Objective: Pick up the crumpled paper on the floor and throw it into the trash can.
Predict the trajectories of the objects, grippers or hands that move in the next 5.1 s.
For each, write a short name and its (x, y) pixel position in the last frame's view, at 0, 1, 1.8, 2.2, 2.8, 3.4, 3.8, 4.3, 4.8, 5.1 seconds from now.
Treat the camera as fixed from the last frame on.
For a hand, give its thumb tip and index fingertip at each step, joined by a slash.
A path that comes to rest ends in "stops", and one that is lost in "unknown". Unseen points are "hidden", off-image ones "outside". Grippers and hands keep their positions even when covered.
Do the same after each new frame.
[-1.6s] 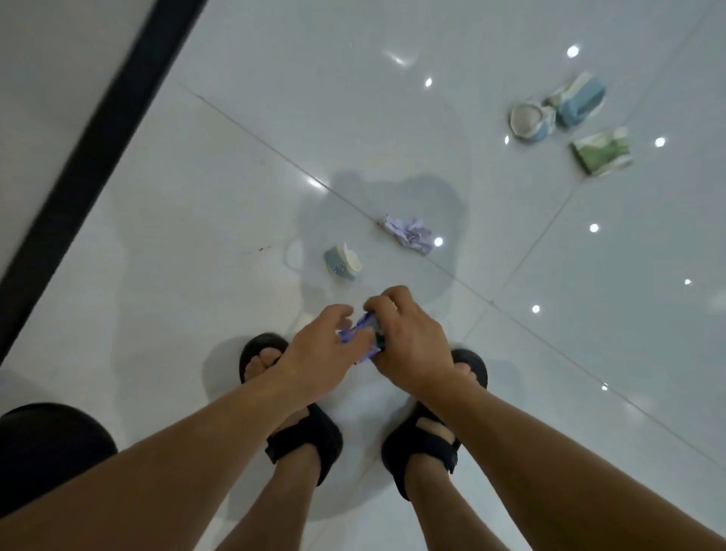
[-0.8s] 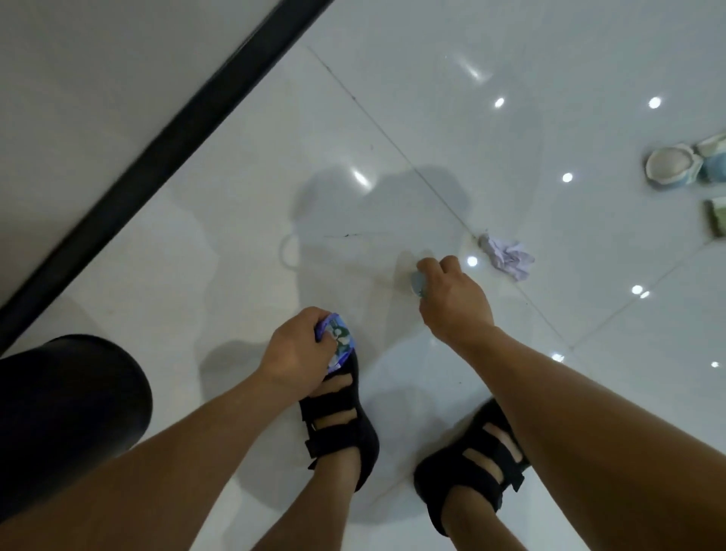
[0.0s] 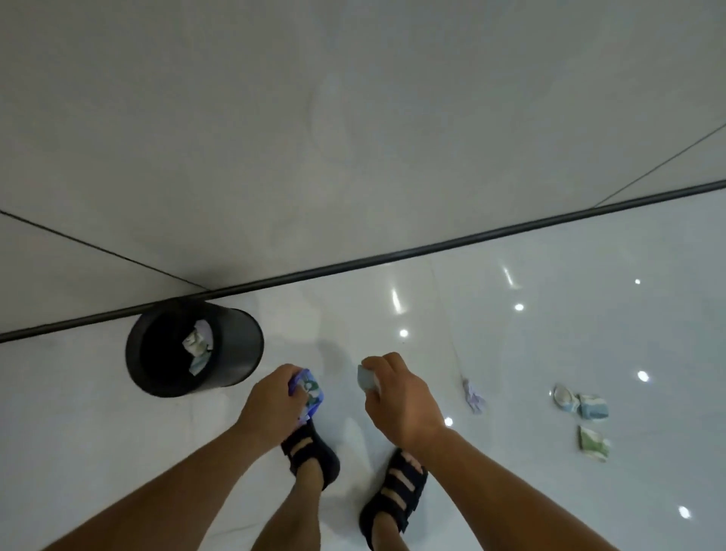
purple patterned wrapper: (306, 392) (114, 341) hidden hidden hidden hidden hidden hidden hidden hidden
small crushed blue paper cup: (368, 378) (136, 360) hidden hidden hidden hidden hidden hidden hidden hidden
crumpled lavender paper: (473, 396) (473, 396) (473, 396) (473, 396) (473, 396) (513, 398) (499, 378) (464, 354) (489, 317) (430, 403)
crushed white and blue paper cup: (564, 398) (564, 398) (564, 398) (564, 398) (564, 398) (564, 398) (564, 398) (549, 397) (580, 342) (580, 381)
left hand: (298, 383)/(304, 375) (104, 354)/(110, 353) (409, 411)/(401, 393) (462, 417)/(449, 400) (481, 365)/(476, 352) (539, 400)/(540, 394) (515, 382)/(513, 384) (477, 357)/(479, 354) (511, 325)/(512, 318) (455, 443)/(463, 431)
right hand: (371, 387)/(362, 362) (141, 360)/(157, 333) (459, 482)/(479, 452) (494, 478)/(521, 462) (472, 401)/(493, 392) (520, 401)/(528, 393) (556, 405)/(583, 391) (545, 405)/(552, 384) (582, 360)/(578, 317) (583, 411)/(560, 335)

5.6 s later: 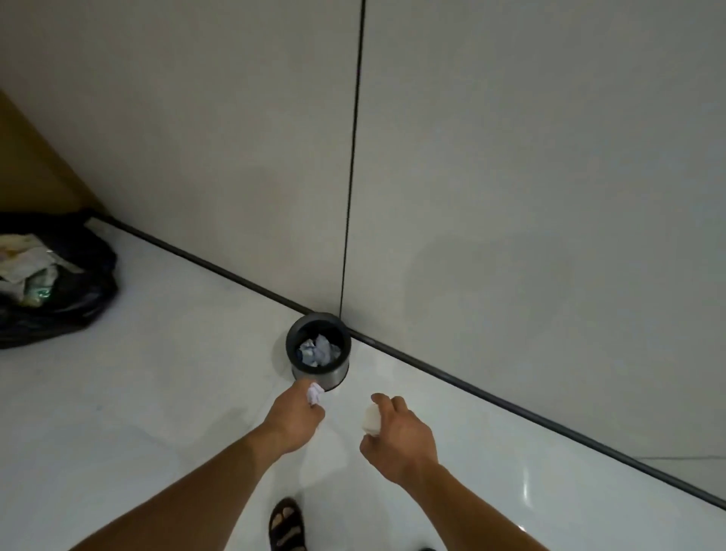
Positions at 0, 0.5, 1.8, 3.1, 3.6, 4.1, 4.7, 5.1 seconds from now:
crumpled lavender paper: (315, 394) (282, 353) hidden hidden hidden hidden hidden hidden
crushed white and blue paper cup: (373, 419) (327, 357) hidden hidden hidden hidden hidden hidden
left hand: (318, 407)/(322, 394) (284, 352)/(285, 343) (320, 329)/(320, 323) outside outside outside outside outside
right hand: (365, 432)/(371, 392) (320, 364)/(327, 338) (335, 352)/(357, 345) outside unknown

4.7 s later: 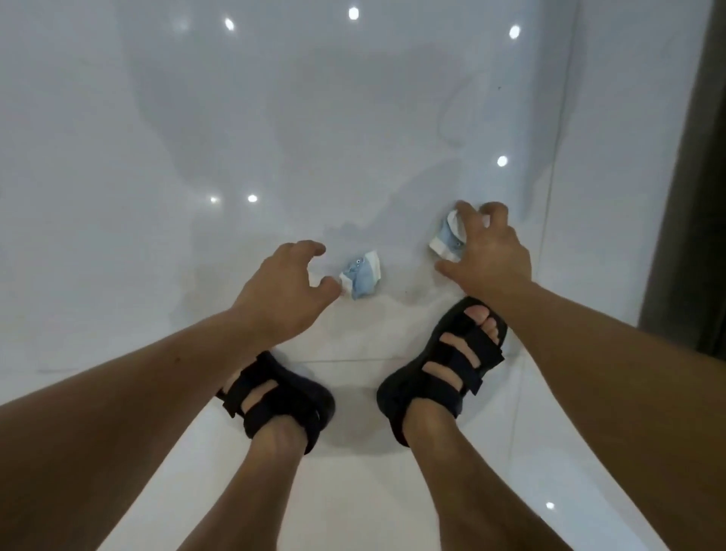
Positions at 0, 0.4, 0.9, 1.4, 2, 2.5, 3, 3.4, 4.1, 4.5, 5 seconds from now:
crumpled blue and white paper cup: (450, 236) (360, 255) (239, 296) (173, 328) hidden hidden hidden hidden hidden outside hidden
crumpled blue and white paper cup: (361, 275) (361, 275) (354, 282) (318, 293) hidden hidden hidden hidden hidden outside hidden
left hand: (335, 276)/(320, 241) (354, 264)/(343, 242) (255, 301)/(251, 289) (180, 336)/(177, 316) unknown
right hand: (437, 263)/(459, 208) (340, 311)/(355, 226) (351, 313)/(348, 250) (317, 320)/(321, 273) unknown

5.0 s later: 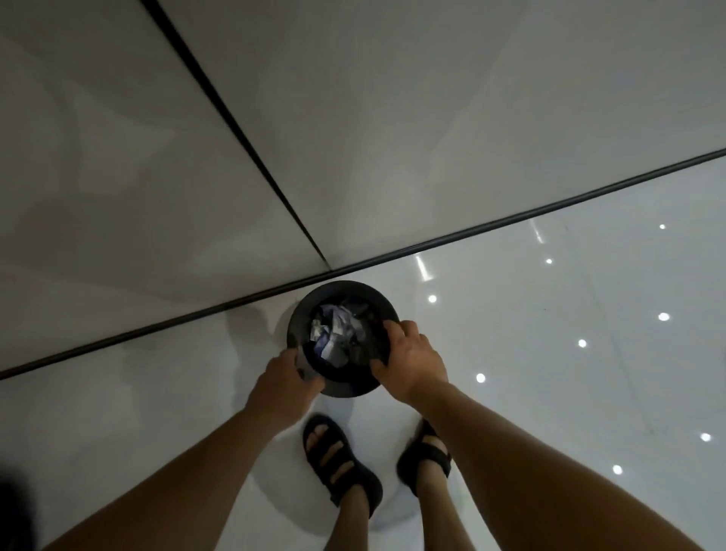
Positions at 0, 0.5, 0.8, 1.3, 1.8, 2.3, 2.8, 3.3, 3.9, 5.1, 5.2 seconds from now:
left hand: (322, 374)/(300, 350) (374, 400)/(359, 365) (551, 460)/(507, 415) outside outside outside outside outside outside outside outside
right hand: (372, 358)/(385, 322) (520, 411)/(543, 371) outside outside outside outside outside outside outside outside outside

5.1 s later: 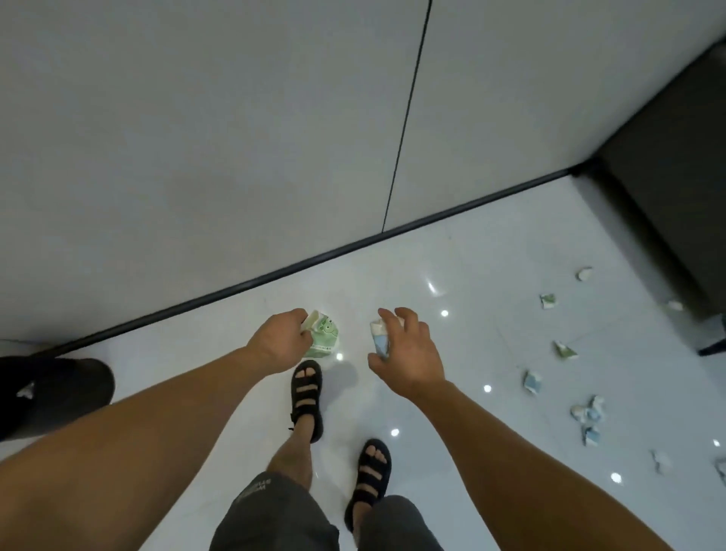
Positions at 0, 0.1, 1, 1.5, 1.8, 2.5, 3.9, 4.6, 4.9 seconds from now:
flattened blue paper cup: (380, 337) (364, 345) outside outside outside outside hidden hidden hidden
flattened green paper cup: (321, 335) (303, 352) outside outside outside outside hidden hidden hidden
left hand: (305, 328)/(301, 332) (284, 346)/(282, 352) outside outside outside outside outside (396, 488)/(439, 414) (581, 492)/(593, 422)
right hand: (369, 354)/(382, 308) (353, 365)/(363, 311) outside outside outside outside outside outside outside

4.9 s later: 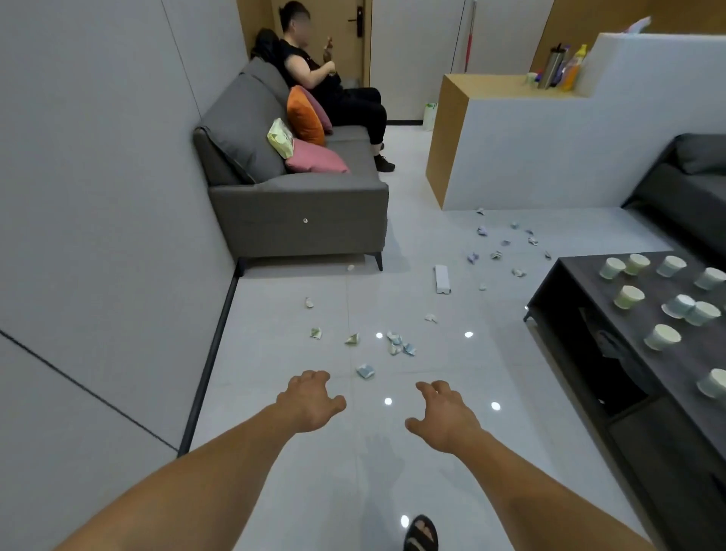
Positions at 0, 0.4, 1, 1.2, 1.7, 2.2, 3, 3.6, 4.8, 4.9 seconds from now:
small crumpled blue paper cup: (408, 350) (408, 350) (408, 350) (408, 350) (408, 350) (406, 352) (391, 369) (371, 334) (555, 528) outside
creased blue and white paper cup: (394, 339) (394, 339) (394, 339) (394, 339) (394, 339) (394, 339) (393, 341) (390, 312) (448, 429) (484, 488)
left hand: (342, 396)/(324, 371) (382, 317)/(365, 306) (379, 235)/(366, 235) (378, 239)/(364, 243) (394, 314)/(385, 322) (403, 356)/(398, 364) (392, 367)/(391, 370) (374, 333)/(372, 333) (550, 518)/(547, 523) outside
right hand: (406, 417)/(420, 379) (435, 323)/(442, 300) (404, 249)/(405, 237) (403, 252)/(400, 245) (410, 311)/(407, 307) (408, 356)/(406, 346) (402, 349)/(385, 339) (395, 319)/(377, 309) (471, 426)/(419, 458) (508, 479)/(454, 529)

